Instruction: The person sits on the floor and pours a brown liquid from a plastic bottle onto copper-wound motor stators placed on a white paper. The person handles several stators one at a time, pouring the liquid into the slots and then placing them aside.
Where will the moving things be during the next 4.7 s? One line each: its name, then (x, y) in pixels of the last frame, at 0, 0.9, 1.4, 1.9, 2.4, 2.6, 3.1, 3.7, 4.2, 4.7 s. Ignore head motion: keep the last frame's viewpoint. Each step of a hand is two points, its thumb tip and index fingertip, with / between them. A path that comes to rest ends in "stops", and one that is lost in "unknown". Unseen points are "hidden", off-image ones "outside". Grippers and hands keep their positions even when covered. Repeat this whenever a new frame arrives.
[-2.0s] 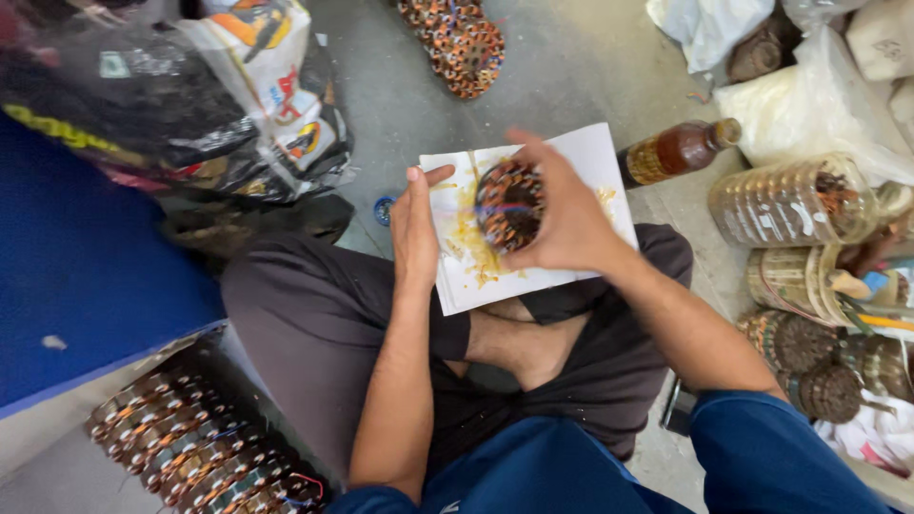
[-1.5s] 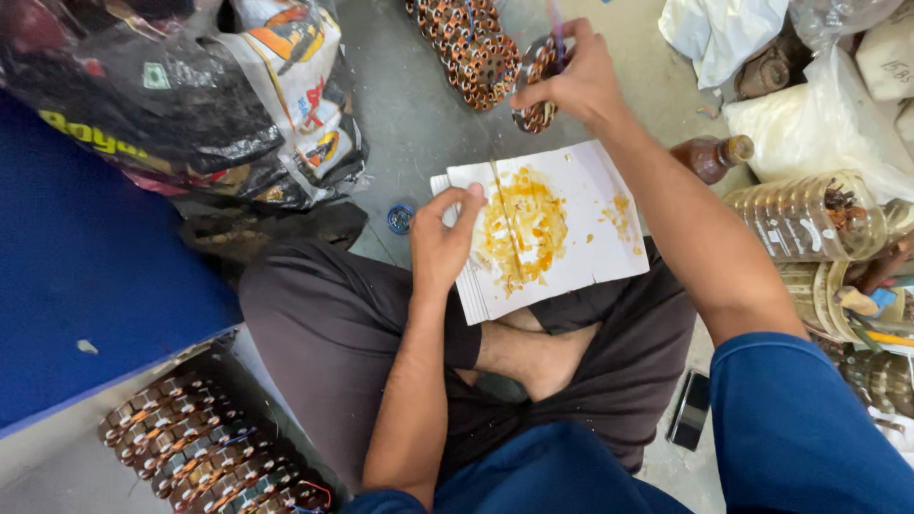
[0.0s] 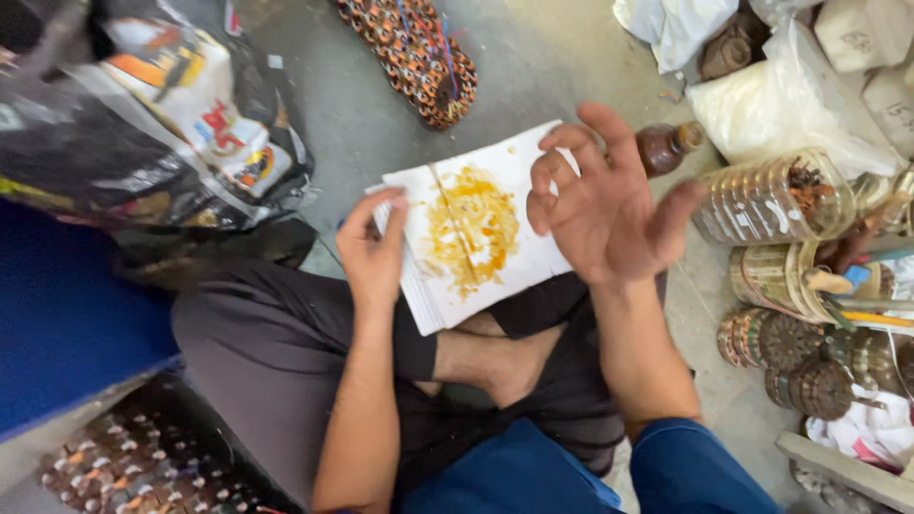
copper-wound motor stator: hidden hidden outside outside outside outside outside (573, 456) (517, 221) (477, 227)
left hand: (403, 202)/(401, 192) (381, 329)/(323, 308) outside outside outside outside outside (573, 468)/(620, 472) (425, 208)/(371, 177) (429, 220)/(404, 177)
right hand: (711, 190)/(596, 123) (680, 395)/(590, 303) (642, 396)/(558, 342) (605, 439)/(537, 374) (558, 477)/(519, 417) (540, 488)/(511, 435) outside/(555, 368) (588, 503)/(580, 330) (502, 266)/(524, 153) (498, 269)/(475, 223)

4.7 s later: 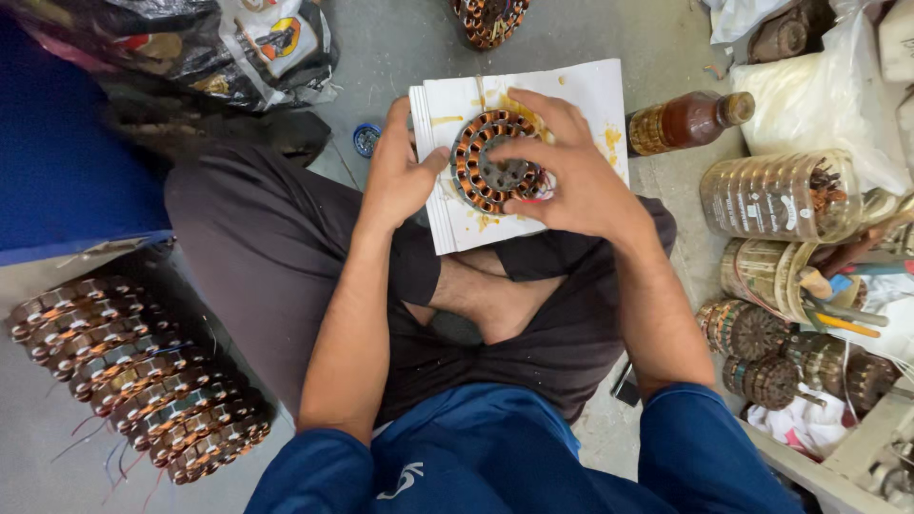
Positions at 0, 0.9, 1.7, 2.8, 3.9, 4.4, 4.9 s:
copper-wound motor stator: (498, 161) (517, 137) (512, 128) (503, 143) stops
plastic bottle of brown liquid: (687, 121) (687, 121) (687, 121) (698, 106) (599, 156) (609, 147) (619, 163)
left hand: (443, 151)/(425, 97) (488, 168)/(479, 146) (478, 144)/(461, 168) (438, 124)/(453, 142) (455, 120)/(446, 152) (455, 120)/(448, 152) (451, 119)/(452, 143)
right hand: (510, 213)/(497, 157) (482, 207)/(463, 186) (491, 187)/(530, 43) (648, 107)/(710, 102) (623, 179)/(637, 132) (623, 182)/(645, 131) (636, 189)/(651, 140)

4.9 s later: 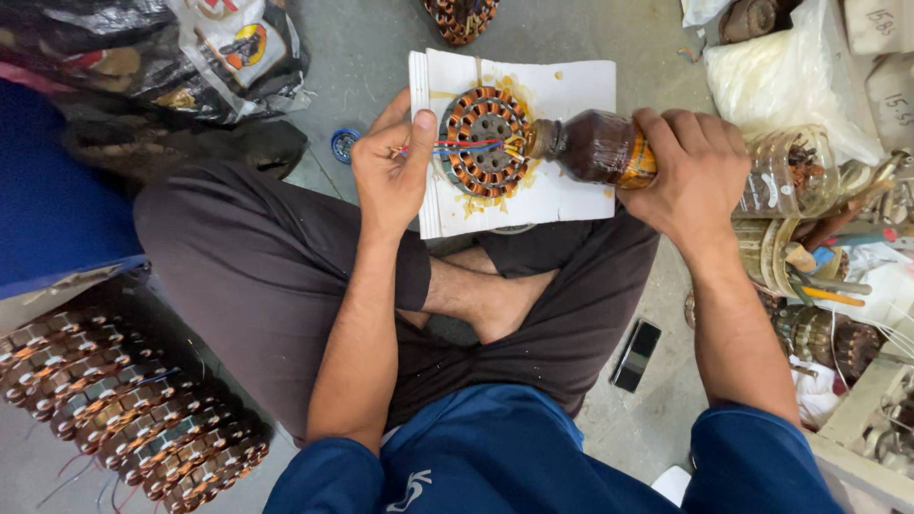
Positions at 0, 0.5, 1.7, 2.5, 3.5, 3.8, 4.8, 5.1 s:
plastic bottle of brown liquid: (604, 148) (599, 152) (586, 106) (559, 101) (550, 122) (563, 139) (563, 161) (569, 170)
left hand: (429, 114)/(432, 137) (428, 113)/(425, 149) (435, 118)/(433, 148) (453, 158)/(420, 178) (467, 173)/(443, 181) (457, 143)/(432, 163) (443, 117)/(429, 138) (441, 117)/(425, 141)
right hand: (621, 172)/(635, 122) (622, 176)/(636, 127) (618, 135)/(630, 85) (604, 125)/(608, 71) (601, 130)/(592, 81) (607, 156)/(604, 100) (605, 177)/(603, 127) (616, 186)/(610, 131)

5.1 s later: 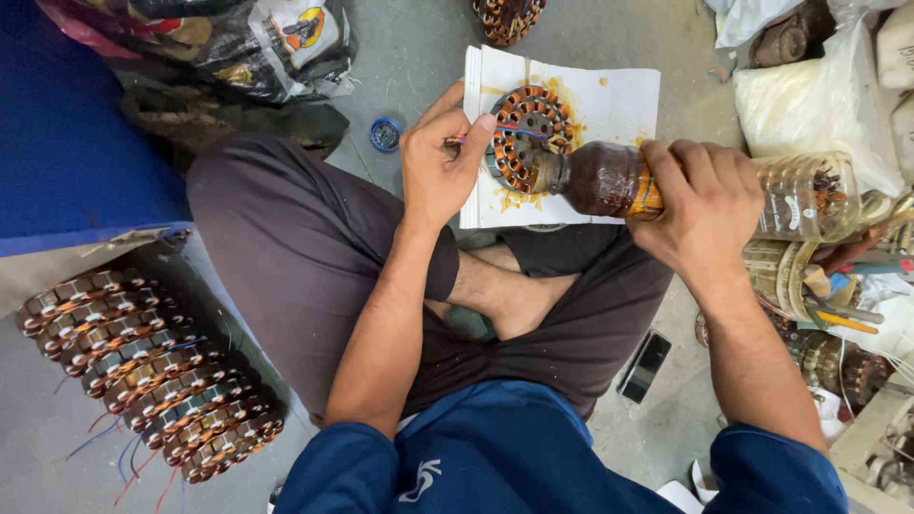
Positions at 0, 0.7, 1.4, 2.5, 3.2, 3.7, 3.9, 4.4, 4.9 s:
plastic bottle of brown liquid: (611, 180) (621, 186) (634, 176) (649, 165) (640, 131) (633, 108) (628, 103) (611, 95) (591, 104)
left hand: (488, 118)/(468, 140) (486, 118)/(463, 146) (483, 120)/(459, 149) (482, 124)/(457, 153) (483, 124)/(457, 154) (483, 135)/(457, 157) (484, 140)/(460, 159) (487, 147)/(463, 161) (491, 153)/(466, 163)
right hand: (650, 200)/(652, 145) (655, 204)/(665, 156) (663, 196)/(677, 151) (679, 194)/(690, 145) (665, 159)/(683, 112) (656, 140)/(676, 88) (660, 134)/(673, 83) (650, 126)/(657, 74) (634, 131)/(635, 75)

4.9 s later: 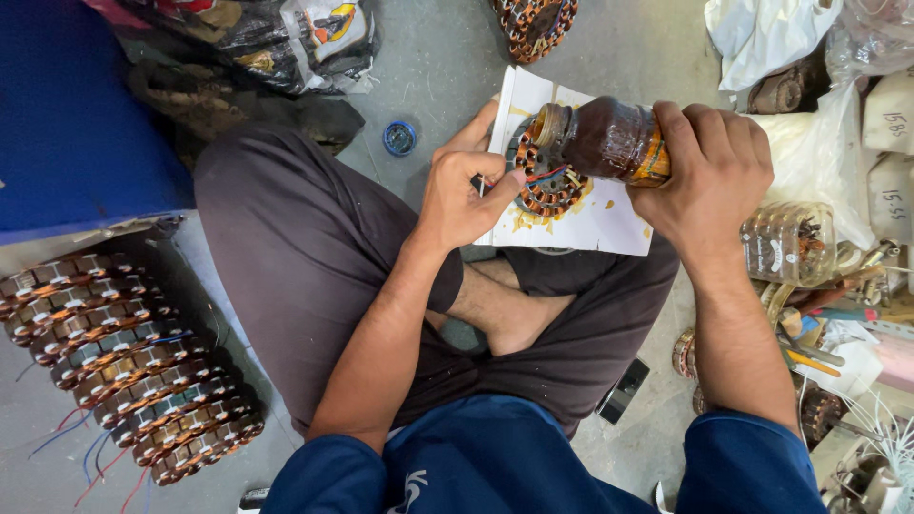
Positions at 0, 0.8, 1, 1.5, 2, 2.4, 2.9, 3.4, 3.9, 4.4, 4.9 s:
plastic bottle of brown liquid: (615, 140) (606, 170) (605, 182) (622, 211) (609, 216) (623, 229) (629, 238) (644, 236) (651, 225) (670, 189) (704, 154)
left hand: (515, 177)/(488, 184) (524, 201)/(490, 199) (527, 207)/(493, 203) (522, 153)/(491, 173) (520, 148)/(489, 170) (522, 146)/(491, 168) (518, 150)/(487, 171) (520, 150)/(483, 175) (519, 153)/(479, 177) (506, 143)/(491, 170) (509, 371)/(472, 316)
right hand: (654, 172)/(664, 119) (646, 187)/(650, 139) (647, 198)/(649, 150) (649, 233)/(666, 186) (632, 235)/(654, 191) (645, 257)/(663, 205) (642, 256)/(663, 214) (655, 258)/(678, 218) (661, 252)/(685, 211) (658, 221)/(707, 180) (655, 154)/(706, 138)

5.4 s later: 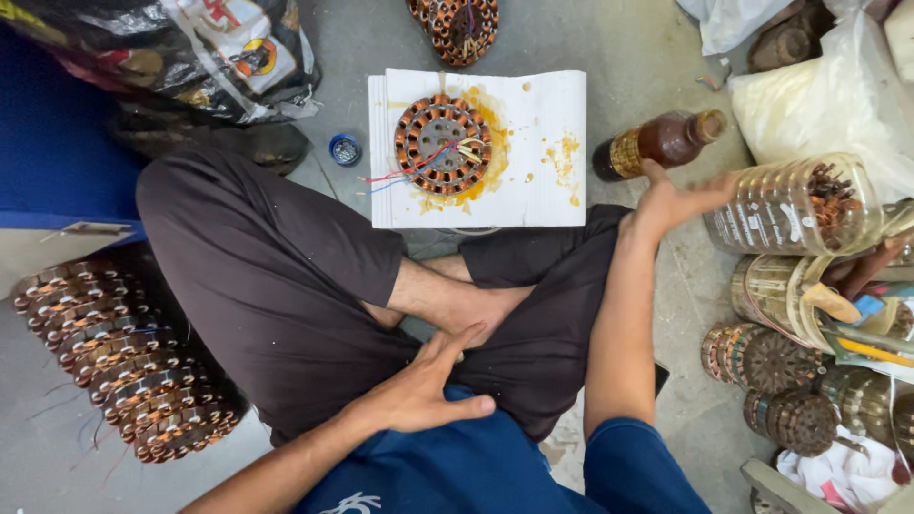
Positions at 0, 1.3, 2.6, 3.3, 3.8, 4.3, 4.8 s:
copper-wound motor stator: (443, 144) (446, 22) outside stops
left hand: (491, 408)/(478, 320) (360, 63)/(350, 7) (346, 94)/(354, 67) (337, 67)/(353, 42) (340, 51)/(347, 29) (367, 61)/(362, 46) (367, 59)/(362, 45)
right hand: (648, 161)/(740, 166) (384, 62)/outside outside (423, 193)/(458, 104) outside outside outside

